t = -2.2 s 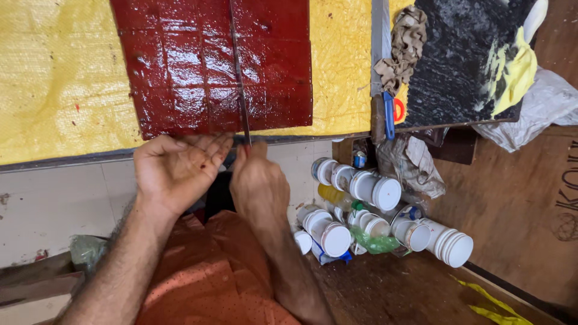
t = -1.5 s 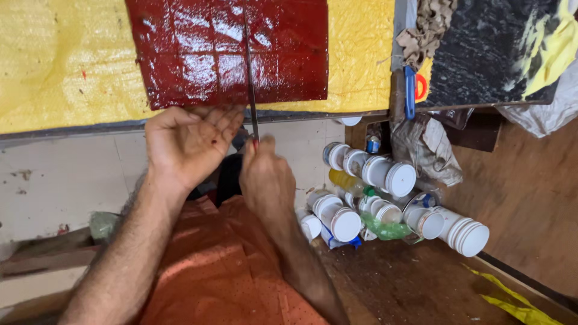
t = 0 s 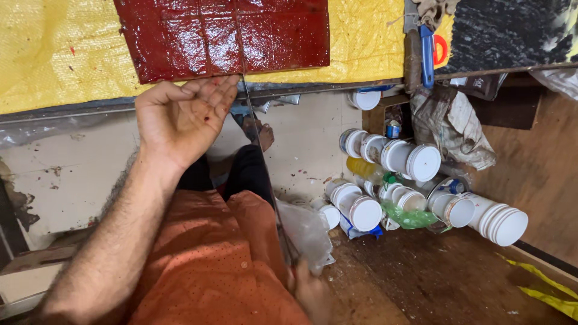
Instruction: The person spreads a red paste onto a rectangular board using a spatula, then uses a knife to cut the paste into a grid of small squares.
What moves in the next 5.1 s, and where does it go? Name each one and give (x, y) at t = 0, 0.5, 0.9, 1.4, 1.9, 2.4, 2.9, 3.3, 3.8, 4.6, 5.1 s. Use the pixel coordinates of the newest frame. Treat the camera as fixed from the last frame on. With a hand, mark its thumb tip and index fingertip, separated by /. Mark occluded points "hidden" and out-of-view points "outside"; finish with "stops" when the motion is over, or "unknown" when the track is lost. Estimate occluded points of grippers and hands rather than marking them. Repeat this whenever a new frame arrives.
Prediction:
long knife with red handle: (264, 162) (322, 30) outside outside outside outside outside outside outside (269, 18) (272, 37)
left hand: (188, 94)/(211, 82) (235, 96)/(243, 90) (228, 92)/(249, 77) (229, 93)/(242, 79) (225, 90)/(239, 80) (232, 93)/(247, 78) (223, 91)/(241, 83) (227, 92)/(248, 82) (224, 92)/(219, 95) (223, 91)/(239, 82) (226, 88)/(230, 84)
right hand: (289, 269)/(303, 252) (306, 168)/(308, 169) (273, 87)/(282, 97) (272, 75)/(283, 87) (273, 74)/(285, 87) (290, 65)/(298, 78) (298, 63)/(307, 77) (278, 54)/(290, 69) (268, 49)/(280, 64) (274, 105)/(285, 116) (277, 126)/(288, 133)

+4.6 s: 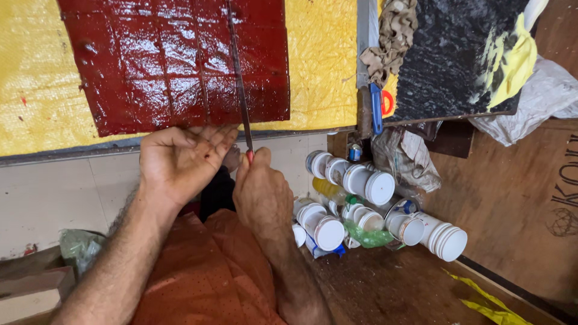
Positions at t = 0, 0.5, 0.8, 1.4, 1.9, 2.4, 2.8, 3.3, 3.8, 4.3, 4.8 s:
long knife with red handle: (238, 70) (241, 87) (237, 92) (231, 98) (230, 120) (244, 191) (310, 137) (313, 49) outside (269, 1) (270, 6)
left hand: (189, 141)/(208, 128) (193, 138)/(198, 133) (191, 138)/(194, 133) (170, 138)/(178, 130) (173, 143)/(184, 134) (181, 141)/(180, 142) (215, 131)/(222, 134) (234, 118)/(249, 112) (232, 125)/(238, 119) (229, 124)/(233, 119) (230, 125)/(233, 118)
right hand: (242, 154)/(254, 162) (245, 173)/(257, 179) (240, 172)/(253, 177) (231, 172)/(243, 176) (229, 165)/(241, 167) (257, 274)/(266, 266) (308, 247)/(313, 244) (309, 150)/(313, 143) (268, 93)/(277, 101) (266, 91)/(272, 98) (262, 87)/(271, 96)

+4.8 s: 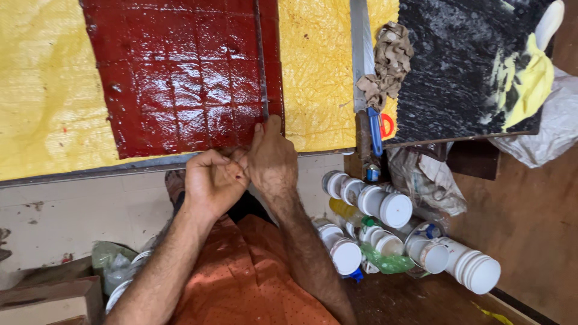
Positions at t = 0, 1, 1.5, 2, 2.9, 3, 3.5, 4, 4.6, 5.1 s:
long knife with red handle: (261, 54) (258, 121) (259, 117) (262, 122) (257, 155) (258, 182) outside (455, 166) (473, 15) (425, 111)
crumpled brown rag: (387, 65) (387, 65) (387, 65) (387, 65) (387, 65) (387, 65) (387, 65) (413, 50) (440, 114) (402, 51)
left hand: (225, 159)/(229, 152) (216, 162)/(237, 150) (218, 163)/(226, 158) (210, 164)/(219, 157) (206, 162)/(220, 151) (208, 158)/(218, 149) (258, 174)/(283, 154) (412, 106)/(433, 73) (448, 118)/(447, 111) (427, 40)/(420, 31)
right hand: (255, 125)/(265, 132) (257, 186)/(266, 185) (258, 190)/(268, 189) (258, 186)/(268, 183) (254, 196)/(263, 193) (258, 230)/(266, 225) outside/(351, 323) (426, 261)/(423, 257) (435, 157)/(449, 136) (430, 192)/(429, 182)

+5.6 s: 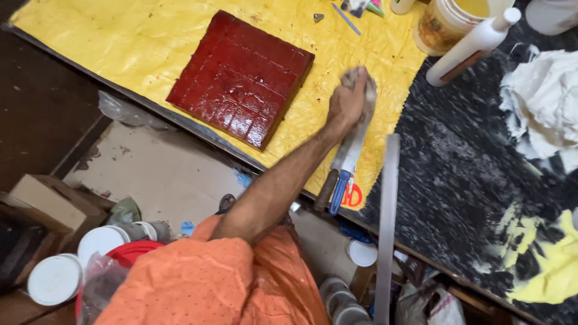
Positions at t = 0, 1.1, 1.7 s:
long knife with red handle: (387, 239) (375, 156) (375, 156)
crumpled brown rag: (361, 90) (378, 222) (329, 199)
left hand: (362, 68)/(366, 96) (382, 263)/(380, 210) (325, 170)/(331, 192)
right hand: (363, 298)/(376, 284) (350, 206)/(345, 197) (320, 202)/(328, 197)

